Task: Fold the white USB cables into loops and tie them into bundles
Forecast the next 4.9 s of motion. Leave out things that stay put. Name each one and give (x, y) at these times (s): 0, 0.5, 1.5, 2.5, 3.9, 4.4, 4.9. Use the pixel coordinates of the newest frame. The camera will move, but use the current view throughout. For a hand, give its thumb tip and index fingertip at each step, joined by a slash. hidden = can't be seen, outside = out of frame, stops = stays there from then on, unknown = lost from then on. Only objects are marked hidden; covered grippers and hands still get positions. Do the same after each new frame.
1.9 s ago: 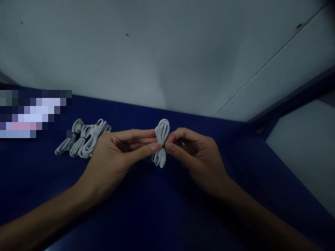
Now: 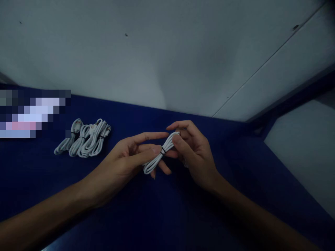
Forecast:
white USB cable bundle with black tie: (163, 151) (162, 139) (159, 144) (161, 144) (162, 153) (165, 159) (170, 161)
left hand: (166, 147)/(172, 134) (162, 142)/(161, 134) (156, 132)/(156, 123) (169, 152)/(163, 134) (167, 157)/(166, 155) (161, 166)/(173, 155) (164, 165)/(171, 156)
right hand: (169, 137)/(168, 133) (171, 132)/(174, 140) (160, 149)/(160, 149) (166, 152)/(163, 152) (168, 159)/(170, 163) (174, 146)/(184, 171) (172, 146)/(183, 170)

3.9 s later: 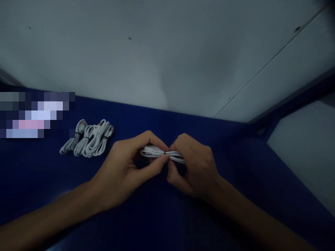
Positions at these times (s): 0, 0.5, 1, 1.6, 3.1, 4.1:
white USB cable bundle with black tie: (164, 154) (167, 160) (172, 161) (166, 159) (169, 167) (167, 163)
left hand: (169, 158)/(168, 156) (163, 166)/(175, 156) (166, 165)/(173, 157) (167, 165)/(170, 157) (166, 167)/(167, 168) (166, 166)/(166, 166)
right hand: (170, 160)/(172, 164) (177, 147)/(186, 171) (174, 147)/(185, 171) (173, 143)/(175, 166) (167, 145)/(181, 172) (169, 144)/(185, 170)

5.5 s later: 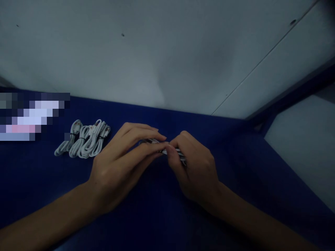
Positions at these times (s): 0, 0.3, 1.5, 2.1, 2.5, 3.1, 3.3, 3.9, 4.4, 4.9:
white USB cable bundle with black tie: (164, 149) (163, 145) (161, 142) (163, 141) (164, 141) (166, 142) (166, 141) (164, 140) (164, 140) (164, 143)
left hand: (158, 150)/(171, 151) (154, 146)/(169, 146) (157, 143)/(158, 145) (157, 147)/(160, 148) (157, 147)/(160, 145) (159, 150)/(160, 153) (163, 151)/(161, 155) (166, 152)/(169, 161) (168, 150)/(170, 160) (167, 152)/(155, 132)
right hand: (169, 145)/(167, 158) (165, 145)/(165, 151) (165, 139)/(162, 155) (168, 140)/(163, 156) (168, 139)/(163, 151) (169, 138)/(162, 153) (167, 140)/(163, 149) (168, 142)/(166, 144) (168, 141)/(169, 143) (166, 143)/(165, 150)

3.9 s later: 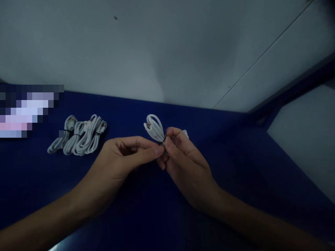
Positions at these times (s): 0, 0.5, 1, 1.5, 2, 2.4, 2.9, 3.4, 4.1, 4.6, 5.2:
white USB cable bundle with black tie: (159, 135) (160, 135) (159, 139) (157, 142) (149, 136) (146, 134) (145, 134) (145, 133) (146, 135) (147, 133) (148, 132)
left hand: (161, 149)/(165, 159) (163, 146)/(166, 157) (163, 149)/(149, 127) (159, 152)/(156, 121) (157, 142)/(148, 108) (156, 144)/(149, 106) (156, 142)/(148, 105) (157, 143)/(149, 104) (159, 142)/(153, 107) (160, 144)/(151, 109) (157, 142)/(148, 105)
right hand: (164, 137)/(162, 140) (164, 137)/(165, 139) (162, 139)/(160, 147) (160, 147)/(154, 145) (157, 141)/(150, 155) (154, 144)/(146, 152) (152, 145)/(145, 146) (153, 146)/(144, 145) (153, 149)/(146, 142) (153, 147)/(149, 143) (154, 145)/(150, 140)

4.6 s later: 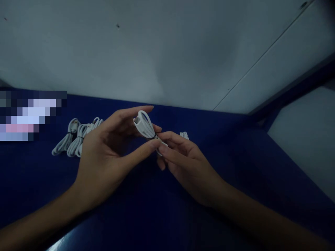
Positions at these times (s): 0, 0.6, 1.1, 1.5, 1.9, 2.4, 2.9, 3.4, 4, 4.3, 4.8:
white USB cable bundle with black tie: (151, 134) (152, 133) (151, 133) (155, 139) (159, 145) (160, 151) (159, 153) (157, 155) (160, 157) (159, 159) (158, 162)
left hand: (163, 144)/(154, 111) (160, 142)/(151, 107) (160, 139)/(152, 108) (163, 143)/(157, 125) (170, 148)/(174, 144) (167, 156)/(170, 152) (165, 154)/(163, 154) (163, 154)/(163, 157) (164, 162)/(167, 156) (169, 168)/(163, 158) (170, 169)/(157, 163)
right hand: (156, 147)/(152, 144) (157, 146)/(153, 141) (156, 147)/(153, 141) (165, 141)/(157, 149) (174, 136)/(170, 153) (172, 137)/(172, 165) (172, 141)/(179, 168) (171, 142)/(180, 170) (171, 142)/(181, 170) (169, 142)/(181, 171) (166, 144)/(179, 172)

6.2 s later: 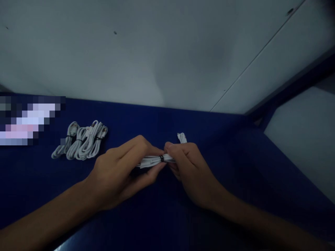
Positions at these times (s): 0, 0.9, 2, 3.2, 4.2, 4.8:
left hand: (158, 164)/(164, 158) (158, 164)/(166, 160) (156, 162)/(159, 163) (159, 162)/(161, 167) stops
right hand: (163, 142)/(179, 168) (167, 143)/(178, 172) (166, 144)/(182, 172) (168, 144)/(182, 171) (169, 145)/(182, 172) (172, 147)/(184, 172)

